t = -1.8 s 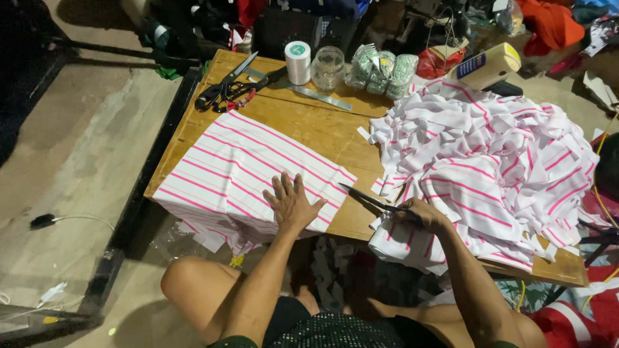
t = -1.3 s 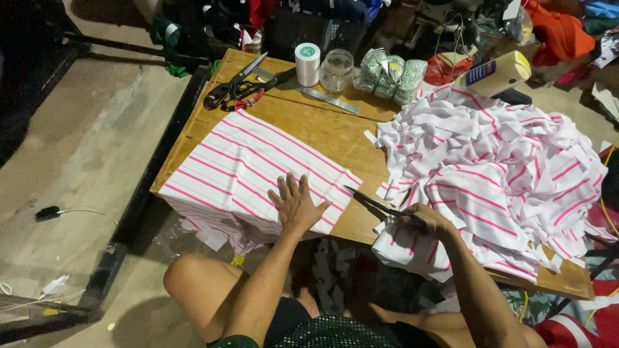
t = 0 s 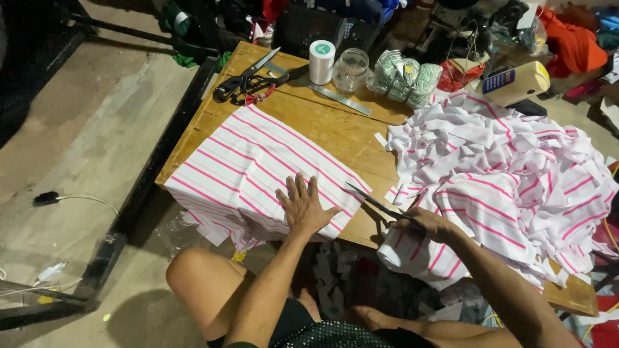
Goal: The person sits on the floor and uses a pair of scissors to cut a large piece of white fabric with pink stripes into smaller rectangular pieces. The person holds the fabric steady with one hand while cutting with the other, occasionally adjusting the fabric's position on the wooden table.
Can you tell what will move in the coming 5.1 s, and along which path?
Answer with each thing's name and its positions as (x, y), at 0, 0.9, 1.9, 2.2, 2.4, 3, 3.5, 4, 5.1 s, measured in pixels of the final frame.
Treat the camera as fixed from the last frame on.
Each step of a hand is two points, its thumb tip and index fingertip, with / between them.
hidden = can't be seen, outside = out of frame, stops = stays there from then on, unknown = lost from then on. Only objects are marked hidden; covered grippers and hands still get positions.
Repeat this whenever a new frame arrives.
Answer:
black tailor's scissors: (389, 212) (380, 207) (372, 203) (362, 194) (362, 195) (356, 189) (346, 182) (342, 178) (356, 190)
left hand: (339, 209)/(312, 179) (342, 212)/(313, 180) (342, 213)/(314, 181) (342, 213)/(314, 181) (342, 214)/(314, 181) (341, 212)/(315, 180) (339, 212)/(314, 180) (339, 211)/(314, 180) (298, 183)/(298, 179)
right hand: (392, 224)/(407, 231) (379, 221)/(391, 228) (372, 215)/(384, 221) (360, 208)/(374, 214) (362, 210)/(372, 215) (360, 200)/(370, 207) (349, 199)/(362, 202) (343, 190)/(355, 196) (365, 207)/(376, 214)

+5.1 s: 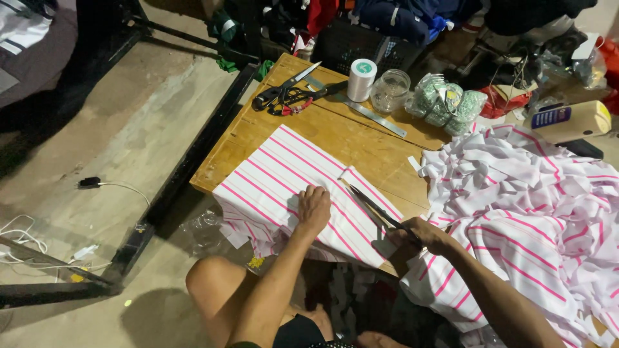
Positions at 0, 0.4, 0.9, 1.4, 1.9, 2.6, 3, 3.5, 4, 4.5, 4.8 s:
black tailor's scissors: (386, 217) (384, 222) (377, 218) (375, 217) (370, 216) (361, 207) (356, 204) (350, 199) (343, 189) stops
large white fabric with pink stripes: (298, 198) (307, 207) stops
left hand: (327, 202)/(328, 198) (345, 221)/(315, 181) (344, 226)/(314, 186) (345, 227)/(314, 187) stops
right hand: (394, 235)/(405, 244) (392, 239)/(401, 244) (382, 235)/(391, 240) (383, 230)/(387, 236) (373, 233)/(388, 240) (365, 222)/(375, 232) (357, 220)/(371, 228) (350, 212)/(362, 220) (347, 203)/(355, 211) (338, 199)/(351, 205) (341, 196)/(353, 207)

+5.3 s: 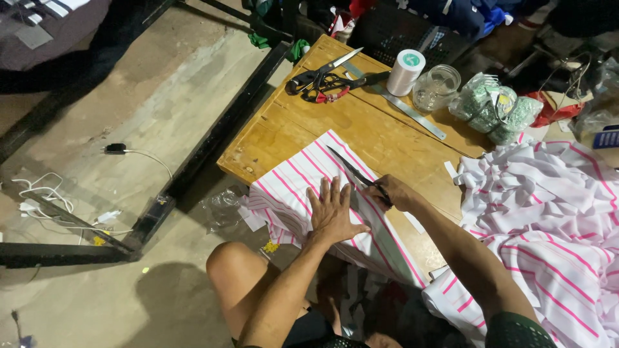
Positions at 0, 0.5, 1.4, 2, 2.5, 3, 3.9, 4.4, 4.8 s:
black tailor's scissors: (362, 178) (357, 172) (349, 161) (354, 212) (355, 204) (359, 199) (391, 207) (387, 181) (388, 179)
large white fabric with pink stripes: (332, 207) (331, 207) (331, 207) (314, 203) (317, 192) (317, 192) (326, 188) (318, 172) (325, 177)
narrow white strip with pink stripe: hidden hidden hidden (381, 185) (392, 186) (500, 193) hidden hidden hidden
left hand: (369, 232)/(347, 185) (367, 230)/(345, 192) (365, 229)/(348, 193) (349, 202)/(340, 182) (378, 181)/(380, 178) (502, 203)/(513, 189) (344, 163)/(331, 139) (334, 139)/(325, 116) (393, 230)/(374, 194)
right hand: (362, 196)/(375, 203) (358, 186)/(369, 193) (349, 175)/(360, 182) (373, 238)/(375, 234) (370, 223)/(371, 225) (377, 215)/(382, 212) (405, 229)/(407, 224) (397, 203)/(400, 198) (395, 203)/(402, 197)

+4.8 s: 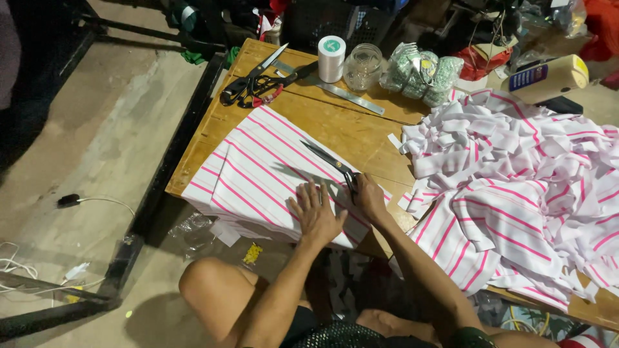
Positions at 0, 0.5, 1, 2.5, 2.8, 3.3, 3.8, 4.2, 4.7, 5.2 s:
black tailor's scissors: (339, 166) (425, 227) (423, 239) (410, 228) (404, 224) (398, 221) (394, 218) (386, 211) (377, 205) (369, 199)
left hand: (348, 214)/(323, 185) (355, 224)/(326, 190) (355, 224)/(326, 190) unknown
right hand: (351, 188)/(355, 181) (434, 250)/(450, 256) (430, 259)/(446, 267) (422, 249)/(435, 255) (410, 244)/(426, 250) (406, 239)/(420, 245) (399, 236)/(414, 243) (392, 229)/(405, 235) (385, 222)/(396, 229) (374, 216)/(387, 222)

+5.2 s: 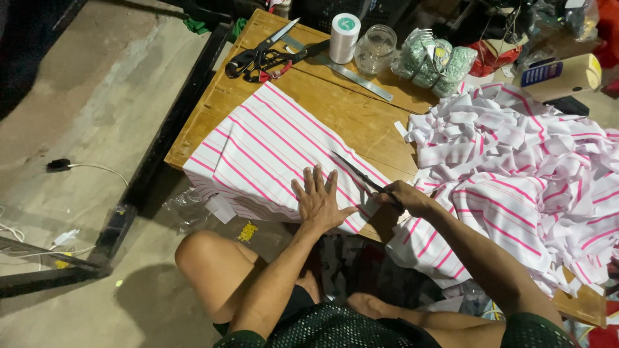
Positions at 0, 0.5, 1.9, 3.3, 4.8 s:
black tailor's scissors: (369, 182) (363, 176) (345, 157) (356, 157) (354, 179)
large white fabric with pink stripes: (283, 160) (284, 161) (282, 160) (281, 162) (295, 188)
left hand: (357, 210)/(333, 172) (357, 210)/(334, 173) (357, 210)/(335, 181) (345, 214)/(337, 176) (306, 182)/(288, 151)
right hand: (374, 199)/(385, 206) (361, 186)/(376, 193) (346, 170)/(359, 177) (363, 189)/(366, 185) (358, 199)/(375, 205)

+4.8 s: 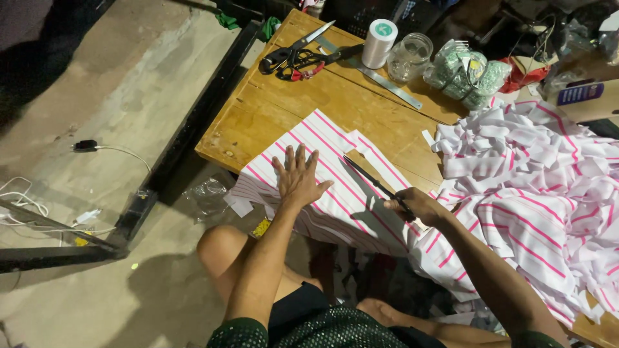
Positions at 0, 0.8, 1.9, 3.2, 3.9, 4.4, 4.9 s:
black tailor's scissors: (378, 185) (374, 180) (364, 170) (349, 154) (342, 148) (337, 142) (344, 177)
left hand: (331, 184)/(315, 152) (329, 183)/(314, 153) (330, 184)/(314, 153) (328, 184)/(315, 152) (328, 185)/(314, 152) (328, 184)/(315, 152) (320, 176)/(307, 152)
right hand: (381, 204)/(397, 213) (376, 199)/(391, 206) (360, 185)/(375, 193) (351, 171)/(362, 178) (349, 170)/(360, 172) (339, 157)/(356, 166) (361, 201)/(360, 199)

